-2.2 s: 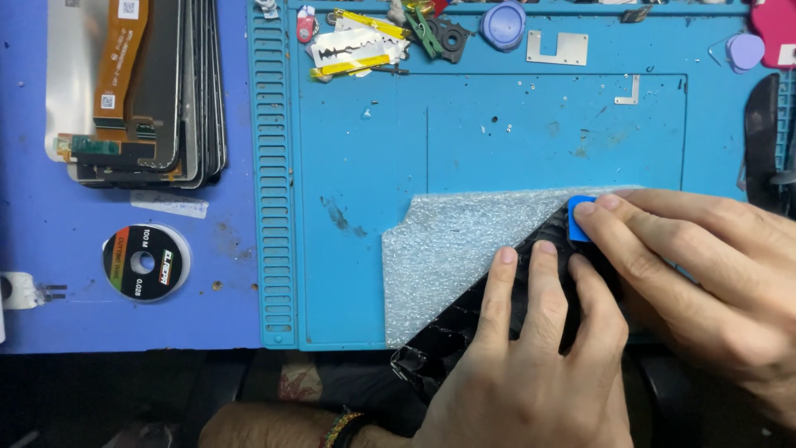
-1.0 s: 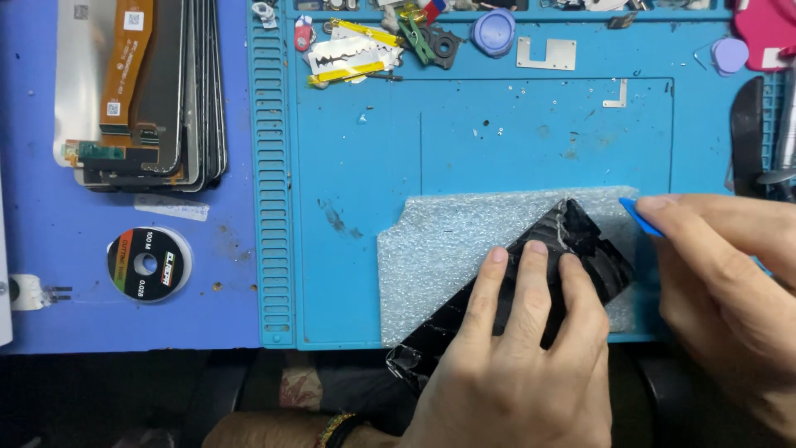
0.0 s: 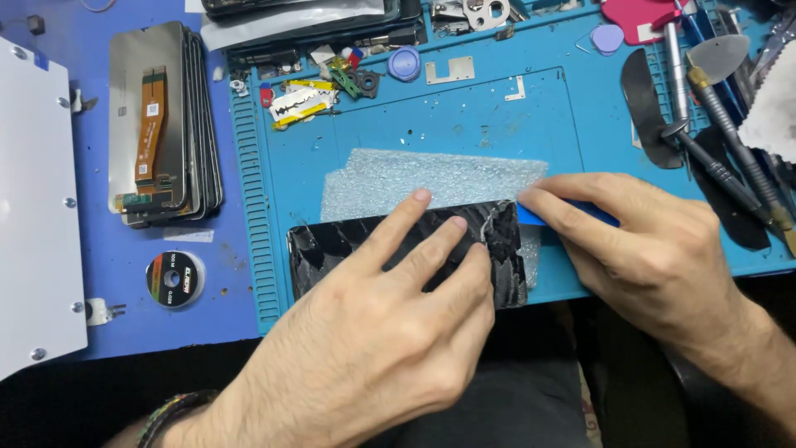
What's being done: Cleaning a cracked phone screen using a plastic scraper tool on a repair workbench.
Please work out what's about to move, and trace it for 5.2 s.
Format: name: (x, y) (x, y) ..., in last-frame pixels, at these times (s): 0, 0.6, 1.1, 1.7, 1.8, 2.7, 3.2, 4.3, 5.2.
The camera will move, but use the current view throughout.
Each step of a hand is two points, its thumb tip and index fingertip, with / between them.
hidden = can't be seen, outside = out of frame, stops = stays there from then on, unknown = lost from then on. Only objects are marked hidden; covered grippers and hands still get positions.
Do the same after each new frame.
cracked black phone screen: (407, 261) (328, 341) (414, 246) (411, 231) (412, 232) (408, 253) (405, 260) (404, 260) (400, 253)
blue plastic scraper card: (562, 214) (557, 225) (565, 212) (598, 197) (618, 211) (585, 197) stops
white foam sheet: (433, 221) (442, 236) stops
left hand: (452, 330)/(460, 287) (396, 390)/(389, 381) (479, 298)/(457, 276) (467, 312)/(456, 205) (457, 315)/(446, 182) (449, 318)/(449, 199) (448, 322)/(447, 210) (449, 325)/(442, 209) (441, 319)/(443, 206)
right hand: (565, 223)/(531, 194) (574, 228)/(534, 197) (572, 218)/(548, 187) (576, 200)/(599, 154) (593, 219)/(611, 169) (529, 232)/(537, 205) (522, 225)/(516, 209) (600, 209)/(597, 208) (512, 255)/(510, 209)

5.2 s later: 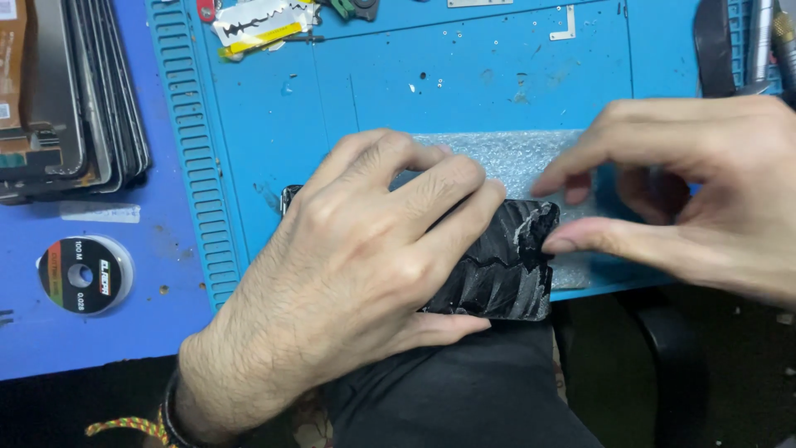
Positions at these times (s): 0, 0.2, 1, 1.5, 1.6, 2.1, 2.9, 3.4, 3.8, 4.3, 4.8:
cracked black phone screen: (419, 254) (420, 255) (418, 261) (426, 261) (427, 263) (422, 252) (423, 259) (592, 356) (464, 230) (460, 230) (450, 235)
blue plastic scraper card: (688, 189) (688, 189) (688, 189) (688, 189) (688, 189) (704, 191) hidden hidden hidden hidden hidden
left hand: (471, 335)/(486, 192) (470, 337)/(488, 197) (477, 339)/(483, 197) (482, 339)/(494, 192) (484, 340)/(503, 194) (490, 324)/(499, 175) (379, 333)/(372, 190) (446, 406)/(493, 223) (415, 303)/(443, 140) (532, 310)/(522, 157) (526, 306)/(507, 168)
right hand: (550, 248)/(547, 189) (543, 238)/(547, 188) (779, 160)/(780, 189) (708, 305)/(693, 270) (696, 246)/(690, 213) (661, 206)/(682, 143) (661, 185)/(664, 185) (673, 180)/(687, 159) (669, 180)/(687, 160) (670, 177)/(692, 146) (679, 191)/(644, 167)

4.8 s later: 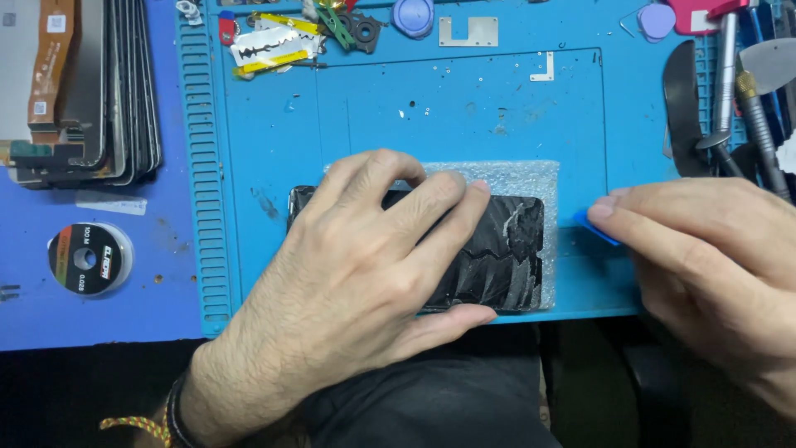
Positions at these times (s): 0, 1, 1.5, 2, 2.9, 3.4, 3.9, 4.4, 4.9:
cracked black phone screen: (417, 250) (403, 240) stops
blue plastic scraper card: (609, 230) (577, 224) (583, 218) (576, 216) (572, 215) (576, 215) (582, 218) stops
left hand: (483, 322)/(470, 194) (466, 316)/(467, 181) (466, 317)/(470, 180) stops
right hand: (636, 229)/(599, 203) (593, 266)/(552, 230) (591, 256)/(557, 222) (582, 256)/(554, 221) (589, 260)/(551, 213) (591, 258)/(557, 220) (594, 264)/(559, 225) stops

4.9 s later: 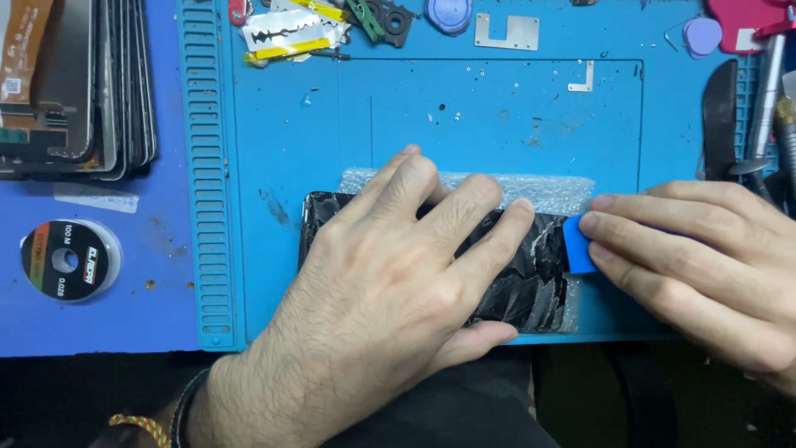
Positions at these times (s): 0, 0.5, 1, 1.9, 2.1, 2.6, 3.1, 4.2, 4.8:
right hand: (619, 293)/(585, 247) (625, 297)/(579, 241) (614, 293)/(578, 249) (610, 286)/(583, 256) (611, 287)/(587, 258) (626, 299)/(593, 261) (626, 269)/(591, 243) (600, 284)/(580, 252) (605, 284)/(579, 252)

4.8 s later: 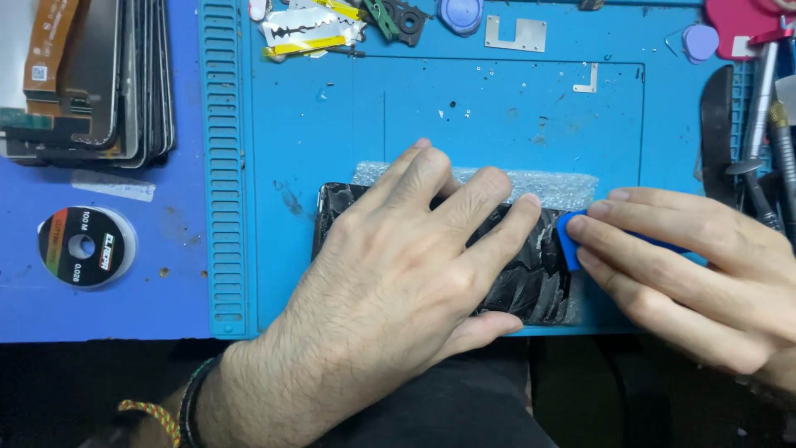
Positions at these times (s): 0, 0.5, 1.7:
right hand: (611, 276)/(588, 245) (618, 275)/(594, 243) (637, 282)/(597, 238)

